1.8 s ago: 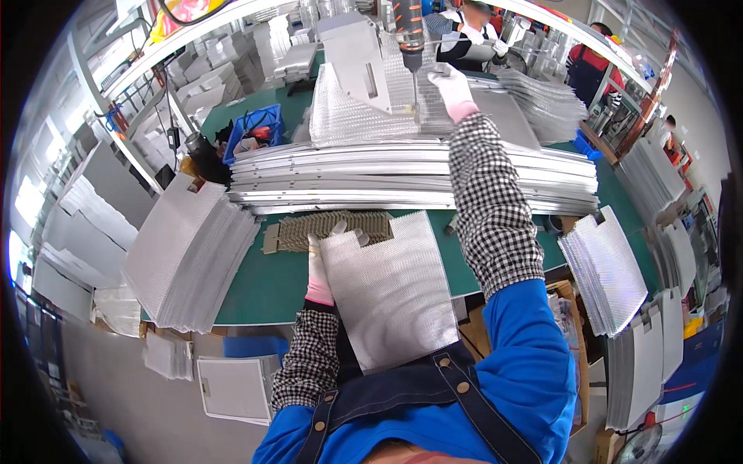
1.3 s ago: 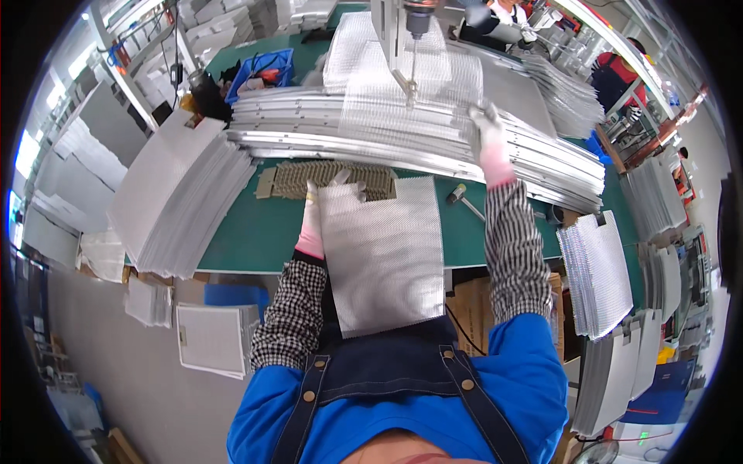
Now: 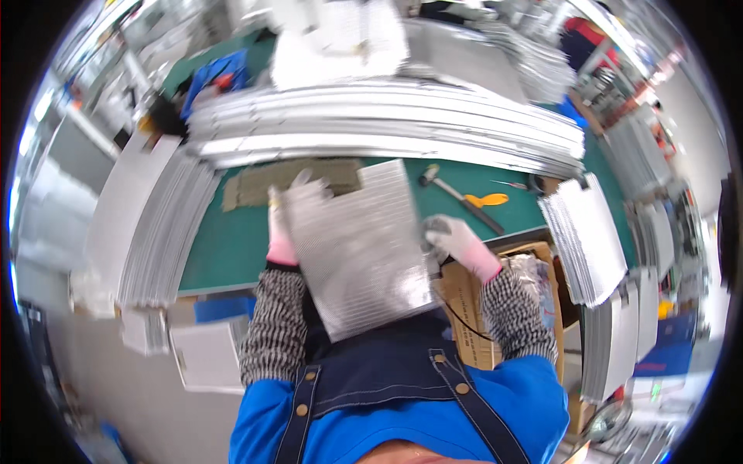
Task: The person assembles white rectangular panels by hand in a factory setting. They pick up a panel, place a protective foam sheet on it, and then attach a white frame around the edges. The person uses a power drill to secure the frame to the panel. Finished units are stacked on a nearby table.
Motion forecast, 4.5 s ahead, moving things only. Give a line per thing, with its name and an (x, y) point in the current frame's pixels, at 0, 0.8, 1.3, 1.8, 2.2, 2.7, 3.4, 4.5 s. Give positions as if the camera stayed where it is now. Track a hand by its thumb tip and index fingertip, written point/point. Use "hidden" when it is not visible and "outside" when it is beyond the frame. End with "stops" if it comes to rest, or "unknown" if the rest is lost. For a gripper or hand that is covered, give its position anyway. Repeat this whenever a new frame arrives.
thin translucent mesh sheet: (534, 56) (531, 53) (527, 51) (376, 250) (363, 265) hidden hidden hidden
notched expanded metal mesh sheet: (589, 235) (589, 235) (589, 235) (589, 235) (589, 235) (592, 239) (640, 201) (358, 261)
right hand: (431, 237)/(426, 225) (506, 83)/(509, 84) (558, 64)/(553, 56) (440, 272)/(437, 249) (433, 278)/(424, 258) (572, 245)/(590, 229) (651, 247)/(664, 243) (419, 238)/(414, 229)

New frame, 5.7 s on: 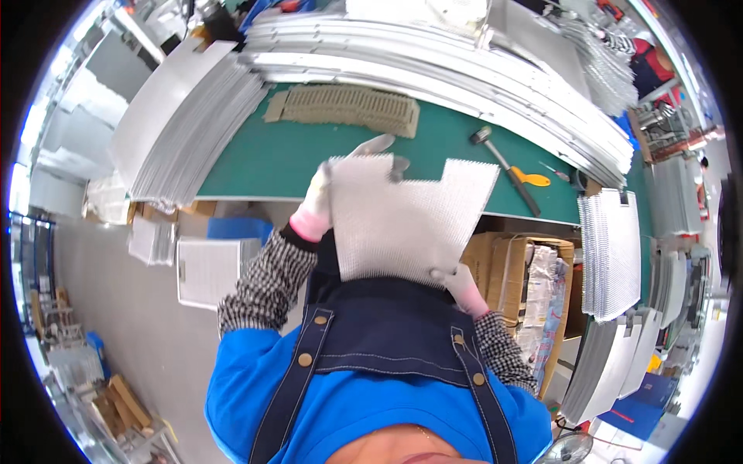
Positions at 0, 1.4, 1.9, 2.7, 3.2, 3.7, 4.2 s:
notched silver mesh panel: (404, 223) (405, 221) (405, 218) (405, 214) (405, 219) (401, 203) (408, 207)
notched expanded metal mesh sheet: (404, 223) (412, 220) (413, 217) (412, 210) (416, 214) (408, 203) (416, 209)
beige plastic latch plate: hidden (421, 139) (414, 139) (414, 145) (426, 156) (409, 145) (419, 149)
long aluminium frame strip: hidden hidden hidden hidden hidden (482, 65) (495, 86)
left hand: (323, 160)/(392, 142) (340, 147)/(385, 136) (391, 155)/(384, 130) (388, 137)/(389, 132) (410, 168)/(414, 143) (342, 126)/(345, 119) (360, 127)/(366, 123)
right hand: (432, 274)/(431, 264) (441, 137)/(434, 136) (435, 138)/(431, 136) (448, 155)/(433, 131) (446, 157)/(444, 150) (531, 93)/(530, 89) (556, 116)/(563, 105)

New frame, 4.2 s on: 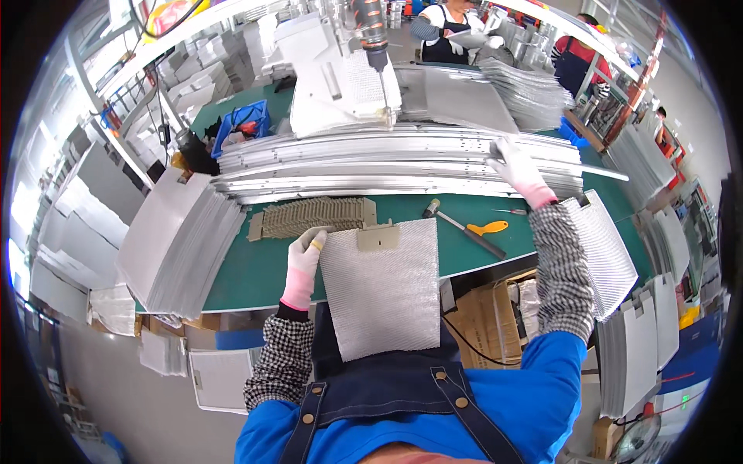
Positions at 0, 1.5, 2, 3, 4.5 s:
notched silver mesh panel: (383, 290) (382, 304) (379, 308) (381, 304) (351, 294)
notched expanded metal mesh sheet: (383, 290) (382, 304) (379, 308) (381, 304) (351, 294)
beige plastic latch plate: (378, 239) (383, 270) (383, 278) (382, 269) (326, 261)
long aluminium frame strip: (430, 160) (333, 264) (335, 272) (375, 254) (329, 242)
left hand: (325, 233)/(330, 229) (332, 272)/(329, 264) (343, 278)/(333, 275) (314, 302)/(310, 281) (269, 280)/(268, 277)
right hand: (489, 163)/(492, 150) (375, 267)/(376, 256) (364, 275)/(364, 262) (452, 250)/(449, 239) (413, 295)/(411, 289)

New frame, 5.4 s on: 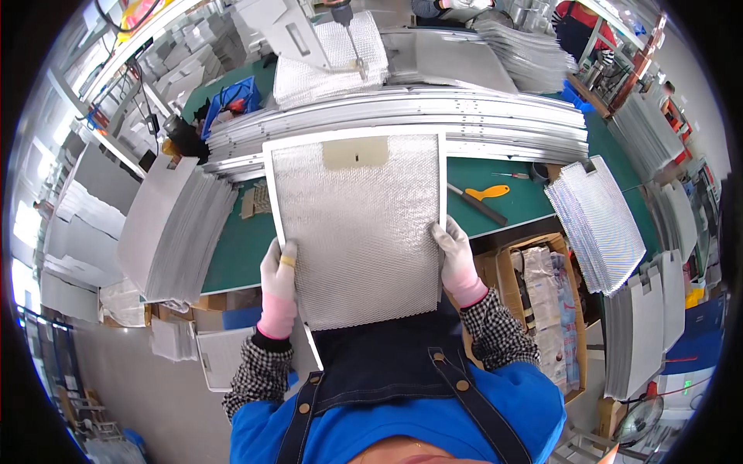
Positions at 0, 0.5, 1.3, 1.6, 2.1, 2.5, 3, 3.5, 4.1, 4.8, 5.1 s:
notched silver mesh panel: (358, 232) (396, 207) (396, 102) (397, 251) (349, 293) (331, 299) (334, 305) (371, 292) (350, 299) (364, 301) (355, 308)
notched expanded metal mesh sheet: (358, 232) (396, 207) (396, 102) (397, 251) (349, 293) (331, 299) (334, 305) (371, 292) (350, 299) (364, 301) (355, 308)
beige plastic latch plate: (355, 153) (418, 128) outside (342, 225) (288, 313) (274, 331) (273, 333) (278, 320) (284, 305) hidden hidden
long aluminium frame strip: (354, 133) (415, 108) outside (328, 216) (275, 320) (264, 339) (262, 340) (285, 257) (274, 319) (263, 263) (245, 269)
left hand: (288, 240)/(296, 236) (324, 270)/(329, 263) (310, 238)/(308, 226) (397, 334)/(396, 319) (310, 247)/(306, 236) (322, 259)/(316, 244) (314, 261)/(315, 251) (416, 239)/(410, 229) (333, 247)/(338, 237) (421, 248)/(412, 238) (398, 255)/(413, 218)
right hand: (434, 225)/(426, 219) (472, 218)/(461, 210) (507, 155)/(491, 136) (434, 205)/(434, 202) (385, 239)/(384, 226) (341, 254)/(339, 244) (367, 245)/(374, 238) (435, 230)/(443, 232) (435, 233)/(442, 240) (439, 246)/(428, 237) (425, 251)/(439, 260)

